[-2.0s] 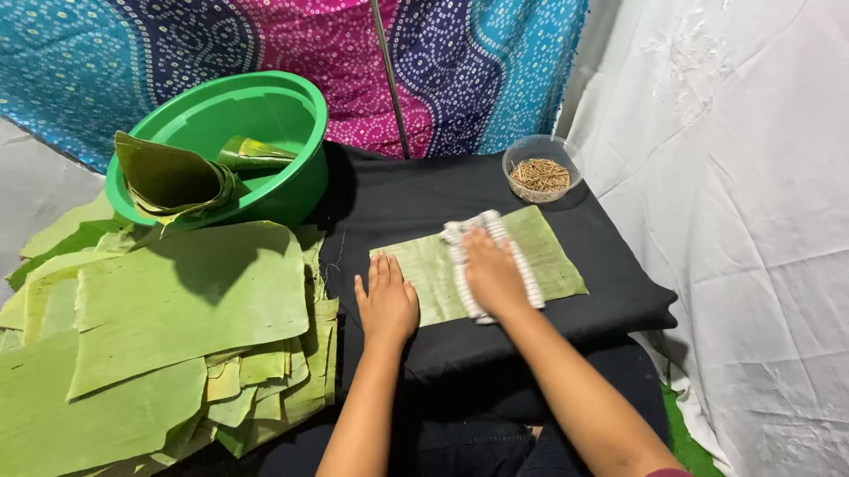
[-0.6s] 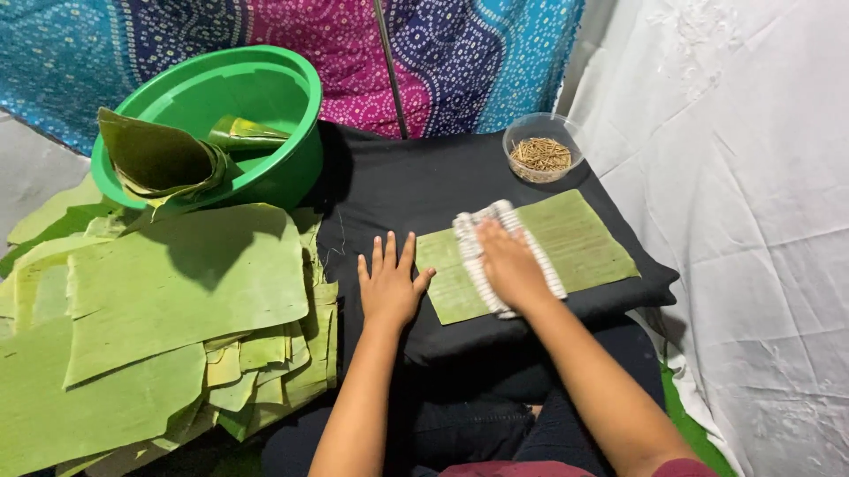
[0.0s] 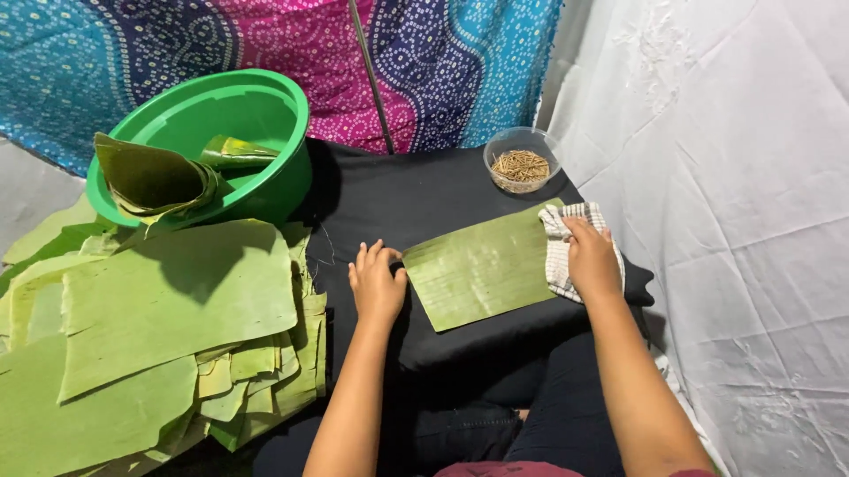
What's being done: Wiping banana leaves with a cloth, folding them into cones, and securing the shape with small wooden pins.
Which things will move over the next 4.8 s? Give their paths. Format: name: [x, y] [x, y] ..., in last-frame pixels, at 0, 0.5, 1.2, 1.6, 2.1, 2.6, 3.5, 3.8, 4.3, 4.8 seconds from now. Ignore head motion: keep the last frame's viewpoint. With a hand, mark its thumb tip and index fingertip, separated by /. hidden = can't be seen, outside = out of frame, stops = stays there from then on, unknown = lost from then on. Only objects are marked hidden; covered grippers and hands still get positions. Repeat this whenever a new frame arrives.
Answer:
white checked cloth: [573, 249] [574, 242] [582, 252] [582, 252] [582, 252] [580, 213] [421, 256] [512, 225] [433, 262] [479, 240]
banana leaf piece: [491, 266] [485, 263] [427, 265] [429, 224] [451, 258] [451, 258] [475, 253] [449, 260] [471, 253] [440, 266]
left hand: [404, 274]/[400, 261] [407, 253]/[403, 254] [332, 264]/[343, 231] [332, 278]/[360, 263] [380, 326]/[383, 312] [391, 316]/[386, 288] [376, 298]/[357, 257] [380, 301]/[383, 272] [378, 304]/[382, 274] [378, 305]/[373, 273]
right hand: [574, 241]/[564, 221] [538, 245]/[538, 217] [495, 224]/[487, 206] [527, 212]/[518, 208] [536, 274]/[545, 235] [598, 227]/[593, 195] [404, 281]/[395, 253] [491, 241]/[489, 212] [407, 287]/[401, 261] [457, 261]/[452, 232]

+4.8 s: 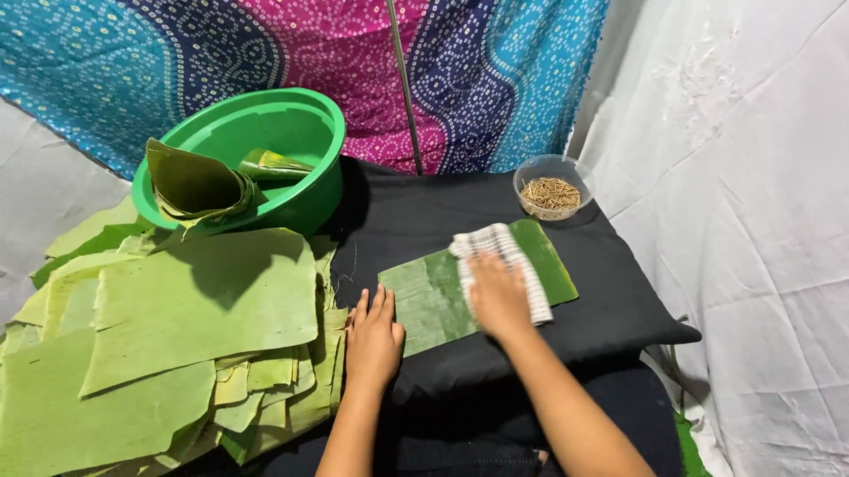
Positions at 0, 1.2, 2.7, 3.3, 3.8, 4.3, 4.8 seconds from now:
white checked cloth: [501, 270] [545, 264] [660, 208] [614, 277] [615, 287] stops
banana leaf piece: [458, 291] [470, 286] [479, 287] [480, 286] [481, 289] [490, 328] [451, 286]
left hand: [393, 328]/[391, 294] [393, 327]/[388, 293] [395, 326]/[391, 291] [396, 326]/[392, 288] [387, 315]/[386, 285] [390, 307]/[391, 285] [427, 321]/[421, 310]
right hand: [475, 288]/[472, 258] [522, 261]/[521, 235] [664, 236]/[650, 206] [579, 273]/[575, 248] [400, 386]/[407, 325] [428, 404]/[409, 378] [485, 268]/[473, 245]

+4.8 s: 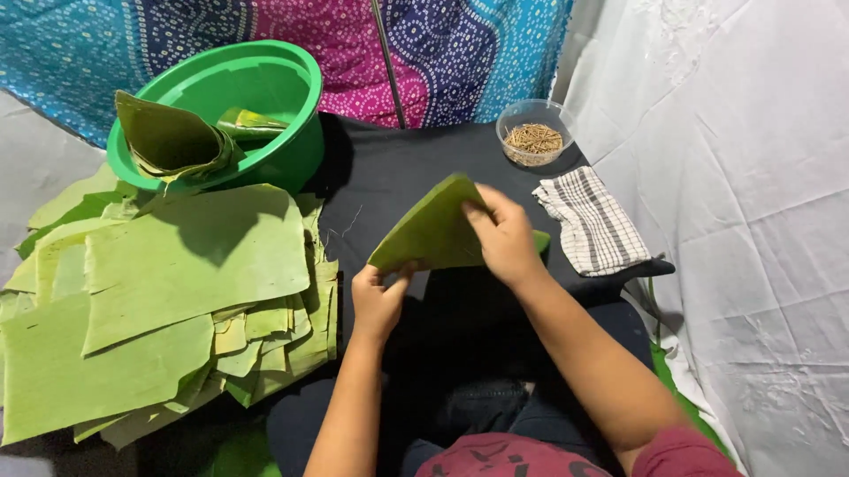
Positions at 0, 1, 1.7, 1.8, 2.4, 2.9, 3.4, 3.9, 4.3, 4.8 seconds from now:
banana leaf piece: [438, 232] [434, 236] [476, 293] [473, 303] [434, 291] [445, 262] [422, 273] [432, 266] [430, 262] [437, 259]
left hand: [417, 269]/[410, 258] [404, 291]/[403, 234] [439, 308]/[463, 301] [434, 297]/[452, 287] [375, 297]/[394, 266] [458, 351]/[418, 269] [444, 341]/[414, 284] [446, 327]/[408, 263] [487, 335]/[417, 275] [462, 313]/[422, 268]
right hand: [470, 209]/[458, 187] [444, 281]/[445, 291] [450, 275]/[470, 259] [454, 284]/[471, 296] [552, 273]/[511, 241] [447, 311]/[416, 257] [488, 284]/[470, 235] [465, 295]/[462, 290] [443, 273]/[450, 271] [449, 289]/[455, 270]

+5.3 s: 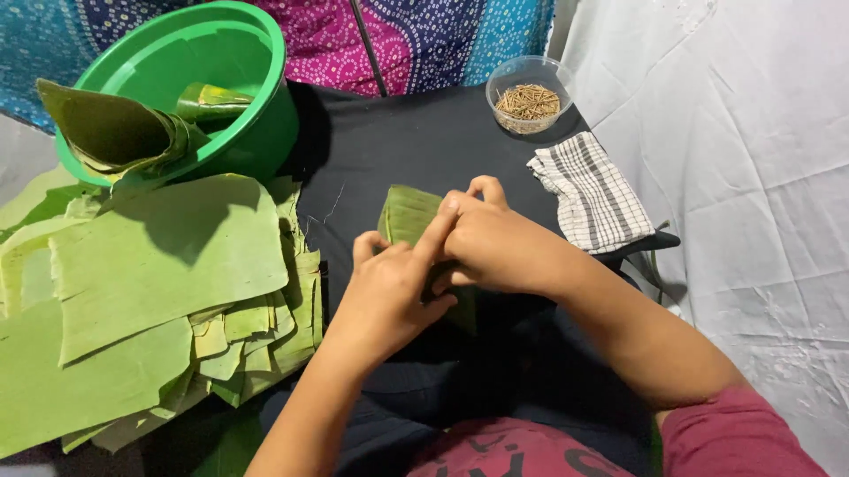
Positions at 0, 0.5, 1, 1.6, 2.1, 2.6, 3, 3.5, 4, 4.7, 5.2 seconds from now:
banana leaf piece: [414, 232] [440, 202] [465, 160] [489, 150] [478, 154] [459, 184] [450, 207] [431, 220] [420, 224] [425, 221] [432, 226]
small wooden pin: hidden hidden hidden hidden hidden [483, 184] [467, 233] [440, 256] [437, 257] [439, 253] hidden
left hand: [447, 305]/[446, 201] [450, 224]/[441, 200] [454, 176]/[468, 165] [482, 173]/[496, 156] [480, 169]/[484, 158] [470, 205]/[463, 185] [446, 246]/[439, 213] [427, 261]/[408, 245] [436, 257]/[428, 242] [434, 251]/[424, 232] [428, 249]/[418, 233]
right hand: [449, 281]/[455, 265] [509, 170]/[500, 158] [562, 109]/[553, 101] [524, 118]/[526, 120] [527, 96]/[529, 98] [499, 191]/[501, 192] [487, 242]/[489, 250] [462, 265]/[462, 274] [449, 265]/[449, 274] [446, 263]/[446, 264] [444, 263]/[448, 266]

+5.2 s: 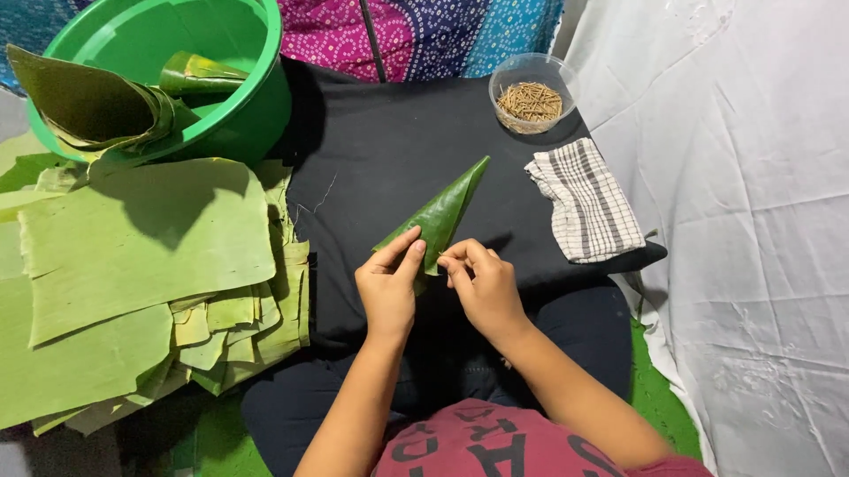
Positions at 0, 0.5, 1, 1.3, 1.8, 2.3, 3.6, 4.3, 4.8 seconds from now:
banana leaf piece: [432, 221] [441, 225] [448, 226] [426, 215] [428, 217] [401, 235] [423, 223] [388, 226] [128, 151]
left hand: [427, 245]/[418, 227] [427, 247]/[418, 230] [430, 251]/[420, 236] [420, 246]/[403, 225] [431, 244]/[405, 218] [421, 250]/[377, 193] [437, 277]/[412, 244] [385, 292]/[359, 242] [138, 224]/[76, 155]
right hand: [442, 260]/[445, 264] [441, 260]/[447, 267] [444, 261]/[449, 268] [436, 269]/[439, 267] [442, 258]/[436, 269] [446, 257]/[460, 270] [438, 274]/[451, 224] [424, 278]/[422, 226] [206, 183]/[171, 120]

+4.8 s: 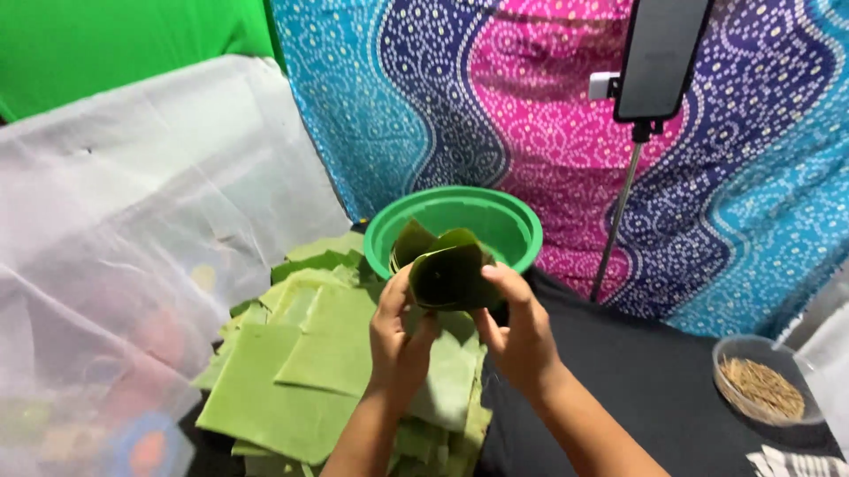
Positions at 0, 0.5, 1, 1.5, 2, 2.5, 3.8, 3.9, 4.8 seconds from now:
banana leaf piece: [451, 274] [435, 260] [436, 270] hidden hidden hidden hidden hidden hidden
stack of nested leaf cones: [411, 245] [411, 245] [433, 262] [444, 268] [452, 272] [448, 263] [532, 216] [531, 213] [523, 225]
left hand: [430, 318]/[424, 266] [417, 295]/[410, 256] [412, 287]/[395, 245] [432, 286]/[446, 257] [432, 252]/[433, 243] [434, 212]/[433, 229] [498, 285]/[498, 245] [497, 282]/[497, 243] [492, 266]/[497, 230]
right hand: [475, 308]/[491, 270] [441, 295]/[442, 280] [436, 289]/[446, 283] [464, 269]/[466, 269] [489, 294]/[464, 256] [461, 258]/[455, 238] [553, 185]/[582, 195] [555, 182]/[591, 177] [536, 224]/[537, 204]

